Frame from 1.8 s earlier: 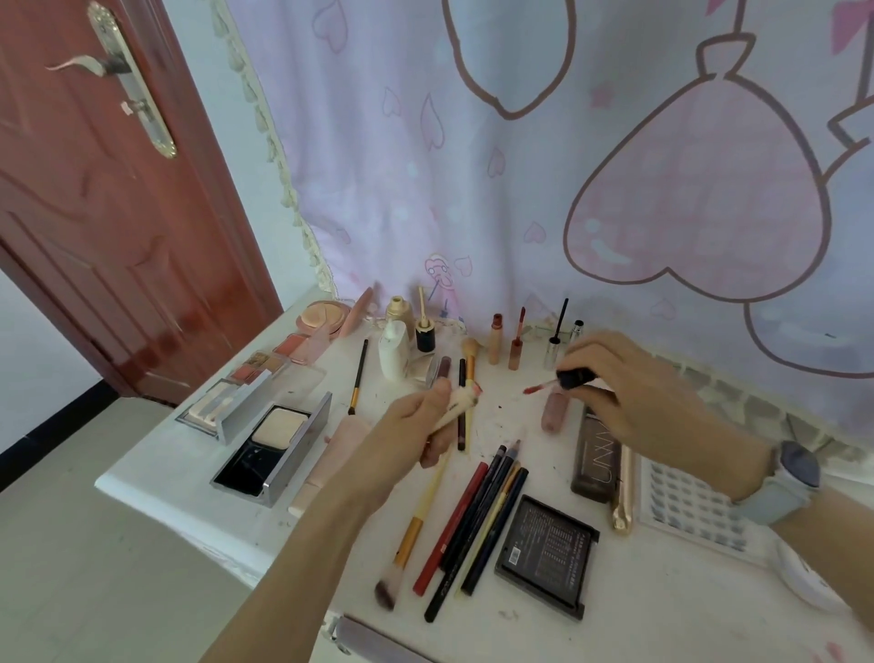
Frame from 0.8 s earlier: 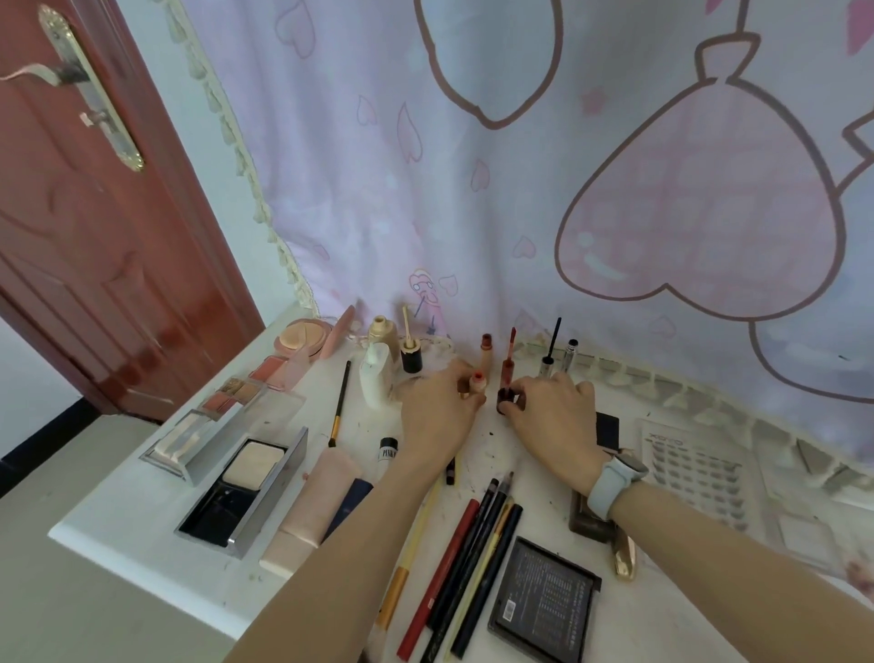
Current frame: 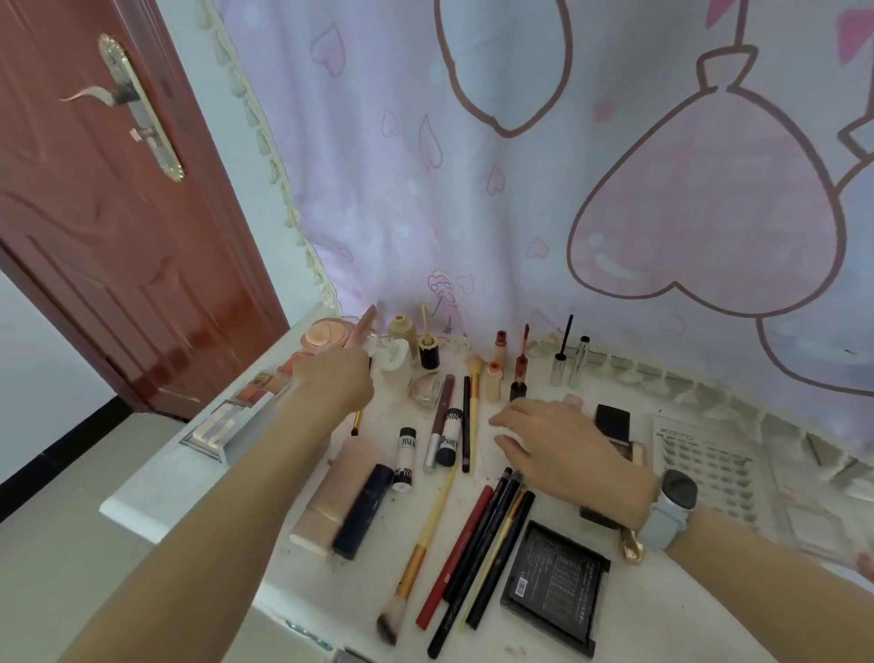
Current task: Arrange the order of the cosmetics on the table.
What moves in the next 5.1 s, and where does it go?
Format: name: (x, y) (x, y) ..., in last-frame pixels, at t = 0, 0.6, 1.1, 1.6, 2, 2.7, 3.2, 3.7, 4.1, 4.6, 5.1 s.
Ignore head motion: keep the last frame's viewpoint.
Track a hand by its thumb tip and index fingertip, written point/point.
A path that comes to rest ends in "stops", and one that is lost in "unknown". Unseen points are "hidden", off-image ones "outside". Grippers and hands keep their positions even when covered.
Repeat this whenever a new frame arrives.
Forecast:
thin black brush with gold ferrule: (362, 399) (376, 359) (393, 311) (456, 450) (387, 540) (359, 591) (373, 565) stops
navy bottle with white nozzle: (369, 498) (369, 498) (369, 498) (369, 498) (369, 498) (369, 498) (369, 498) (365, 516) (404, 467) (471, 503) (588, 382)
navy bottle cap: (350, 539) (350, 539) (350, 539) (350, 539) (350, 539) (350, 539) (350, 539) (342, 542) (373, 506) (451, 518) (432, 461)
left hand: (358, 373)/(376, 338) (356, 389)/(355, 394) (362, 321)/(364, 325) (415, 441)/(421, 420) (379, 533)/(386, 503) (342, 558)/(344, 540) (316, 558)/(327, 539) (306, 547)/(320, 523) (394, 502)/(382, 459) (488, 497)/(492, 471) (439, 445)/(455, 406)
right hand: (495, 424)/(484, 408) (501, 445)/(489, 435) (478, 382)/(467, 355) (501, 422)/(482, 421) (418, 464)/(414, 486) (403, 550)/(392, 536) (387, 504)/(371, 493) (369, 515)/(358, 495) (395, 487)/(392, 464) (479, 473)/(472, 467) (598, 376)/(593, 367)

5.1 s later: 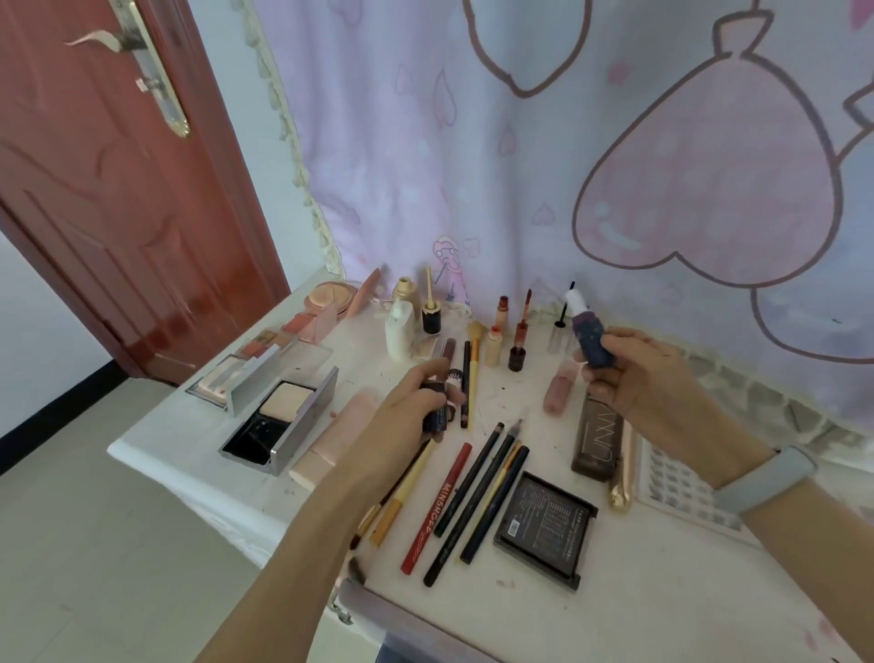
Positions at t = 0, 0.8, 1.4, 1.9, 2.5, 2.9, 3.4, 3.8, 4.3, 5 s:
navy bottle with white nozzle: (589, 335) (516, 367) stops
navy bottle cap: (434, 410) (488, 362) stops
flat pink foundation tube: (344, 431) (344, 431) (344, 431) (344, 431) (387, 370) (384, 348) (381, 389) (342, 363) (338, 325) (363, 351)
cream oval tube cap: (310, 472) (310, 472) (310, 472) (310, 472) (390, 409) (456, 357) (438, 353) (406, 315) (424, 268) (400, 323)
left hand: (440, 398)/(457, 361) (498, 371)/(491, 347) (450, 372)/(446, 353) (368, 437)/(382, 409) (396, 400)/(390, 357) (384, 327)/(373, 325) (364, 346)/(380, 371) (359, 344)/(364, 369) (345, 315)/(323, 332) (349, 334)/(361, 328)
right hand: (597, 337)/(593, 328) (513, 364)/(518, 354) (528, 359)/(537, 333) (462, 416)/(454, 404) (460, 410)/(451, 392) (439, 361)/(433, 345) (426, 356)/(412, 341) (405, 328)/(388, 312) (430, 276)/(430, 261) (406, 327)/(396, 315)

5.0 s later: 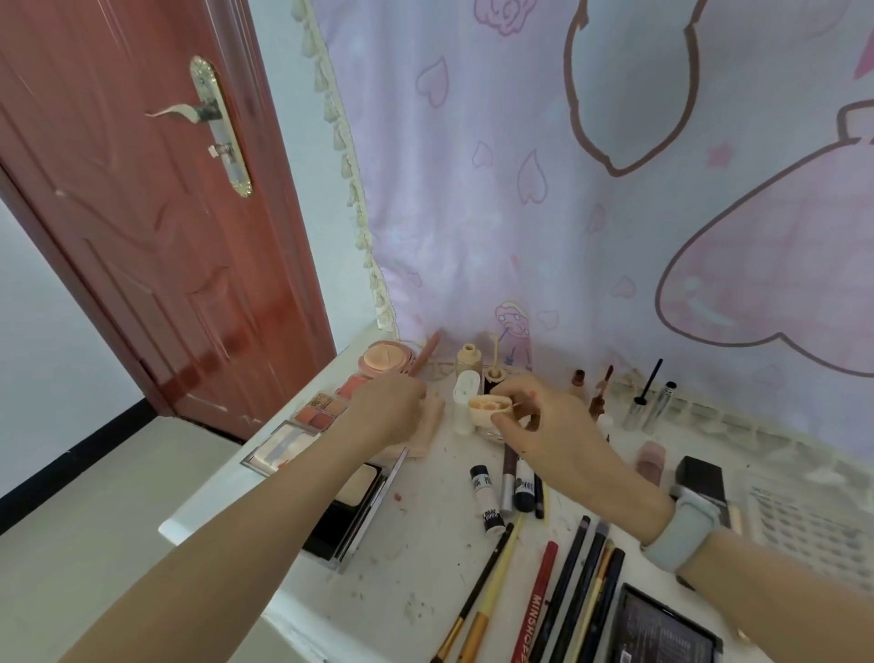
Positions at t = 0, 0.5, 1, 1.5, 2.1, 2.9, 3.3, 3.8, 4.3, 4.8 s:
cream oval tube cap: (489, 410) (444, 449) stops
white lip tint bottle: (524, 481) (524, 481) (524, 481) (524, 481) (526, 491) (582, 549) (592, 545) (579, 547) (534, 488) (540, 452)
lip tint wand with black-and-white cap: (523, 500) (523, 500) (523, 500) (523, 500) (524, 509) (611, 544) (619, 546) (614, 544) (656, 475) (646, 474)
left hand: (410, 401)/(419, 393) (386, 417)/(423, 414) (378, 419)/(428, 416) (444, 398)/(463, 385) (462, 524)/(475, 492) (574, 574)/(564, 522) (578, 539)/(572, 533) (555, 526)/(569, 543) (521, 471)/(541, 501) (541, 464)/(556, 453)
right hand: (487, 409)/(478, 396) (439, 446)/(458, 433) (448, 479)/(453, 470) (524, 452)/(513, 436) (516, 504)/(508, 460) (598, 493)/(573, 518) (609, 510)/(600, 524) (598, 543)/(584, 498) (650, 479)/(645, 452) (631, 473)/(632, 457)

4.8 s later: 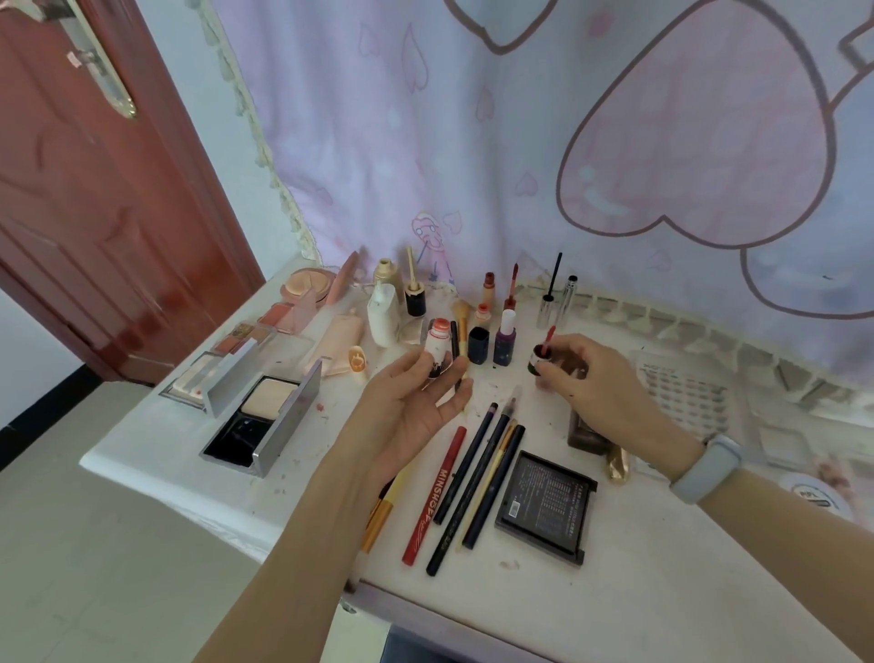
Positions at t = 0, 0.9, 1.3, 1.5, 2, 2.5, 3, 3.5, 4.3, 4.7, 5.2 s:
white lip tint bottle: (436, 343) (475, 359) stops
lip tint wand with black-and-white cap: (541, 357) (504, 373) stops
yellow brush with peach bristles: (462, 335) (462, 335) (462, 335) (462, 335) (462, 335) (459, 342) (439, 321) (453, 383) (319, 529) (325, 501) (355, 460)
left hand: (438, 354)/(454, 344) (480, 367)/(477, 351) (482, 361)/(471, 340) (475, 373)/(454, 369) (465, 370)/(442, 369) (435, 361)/(433, 374) (401, 362)/(405, 368) (382, 438)/(390, 430) (278, 534)/(297, 514) (316, 543)/(315, 509) (326, 527)/(334, 497)
right hand: (530, 359)/(532, 345) (494, 372)/(503, 359) (492, 376)/(507, 363) (504, 375)/(517, 358) (525, 392)/(530, 366) (535, 404)/(539, 379) (530, 390)/(532, 362) (444, 389)/(419, 375) (357, 498)/(332, 509) (347, 466)/(331, 463) (387, 394)/(397, 374)

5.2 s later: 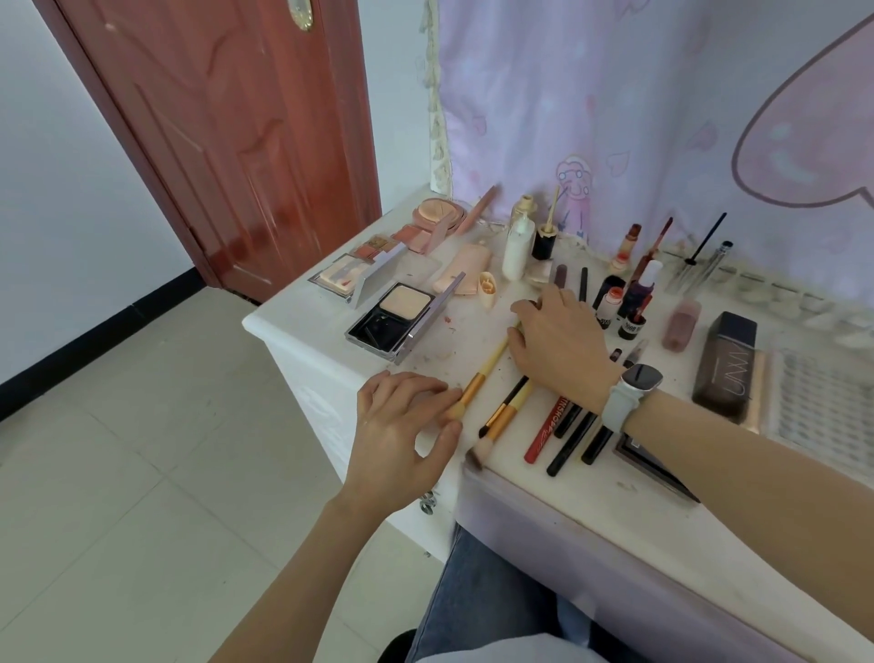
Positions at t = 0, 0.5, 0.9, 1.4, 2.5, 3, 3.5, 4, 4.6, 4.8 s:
white lip tint bottle: (534, 318) (544, 307) (646, 368) (702, 356) (641, 372) (667, 318) (620, 336) (631, 333) stops
lip tint wand with black-and-white cap: (523, 302) (528, 293) (617, 359) (674, 349) (600, 353) (575, 298) (591, 307) (607, 326) stops
left hand: (456, 414)/(460, 395) (471, 381)/(472, 358) (615, 360)/(608, 343) (669, 322)/(641, 376) (616, 360)/(613, 362) (569, 292)/(578, 300) (595, 315)/(593, 304) (609, 326)/(602, 308) (588, 330)/(565, 314) (596, 328)/(566, 319)
right hand: (514, 319)/(522, 306) (537, 298)/(530, 273) (636, 346)/(624, 353) (718, 316)/(697, 316) (644, 365)/(615, 350) (651, 320)/(659, 305) (614, 335)/(622, 324) (624, 331)/(631, 323) (634, 329)/(660, 303) (655, 328)/(676, 304)

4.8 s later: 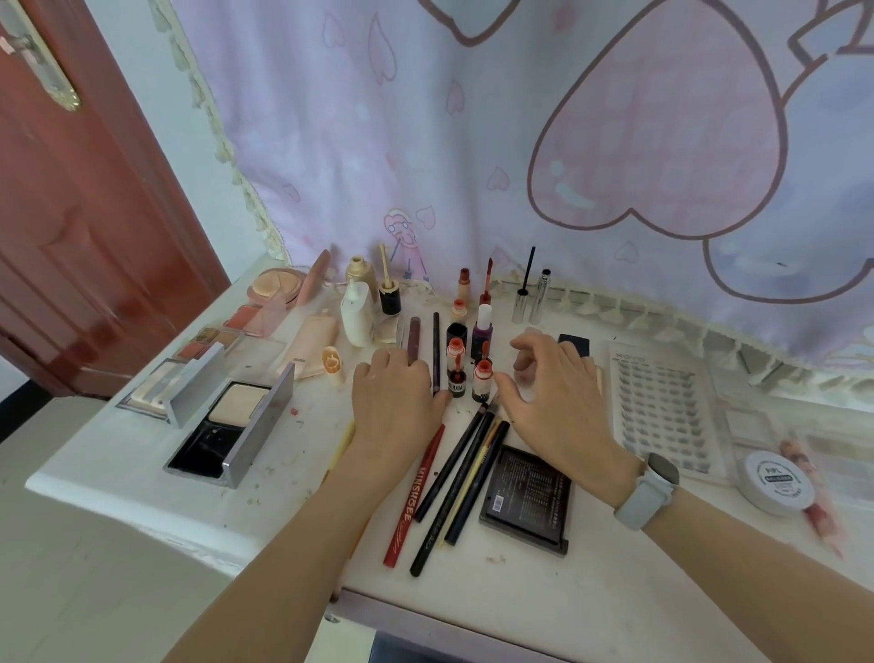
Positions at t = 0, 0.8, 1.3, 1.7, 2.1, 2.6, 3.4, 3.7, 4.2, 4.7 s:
black eyeliner pencil: (436, 353) (397, 352) (479, 402) (476, 480) (457, 515) (430, 547) (373, 473) (393, 488) (385, 472) (369, 475)
black eyeliner cap: (436, 323) (418, 317) (520, 364) (504, 444) (489, 476) (460, 510) (499, 406) (475, 424) (422, 454) hidden
left hand: (450, 379)/(422, 375) (378, 368)/(370, 382) (428, 441)/(443, 443) (468, 487)/(482, 483) (453, 509)/(464, 521) (452, 535)/(454, 521) (359, 491)/(365, 451) (391, 492)/(388, 498) (369, 488)/(364, 500) (362, 489)/(365, 478)
right hand: (496, 373)/(509, 345) (518, 356)/(506, 338) (509, 359)/(496, 372) (513, 427)/(487, 448) (502, 459)/(472, 468) (470, 482)/(453, 505) (519, 411)/(507, 406) (492, 430)/(492, 426) (418, 455)/(421, 447) (433, 452)/(405, 442)

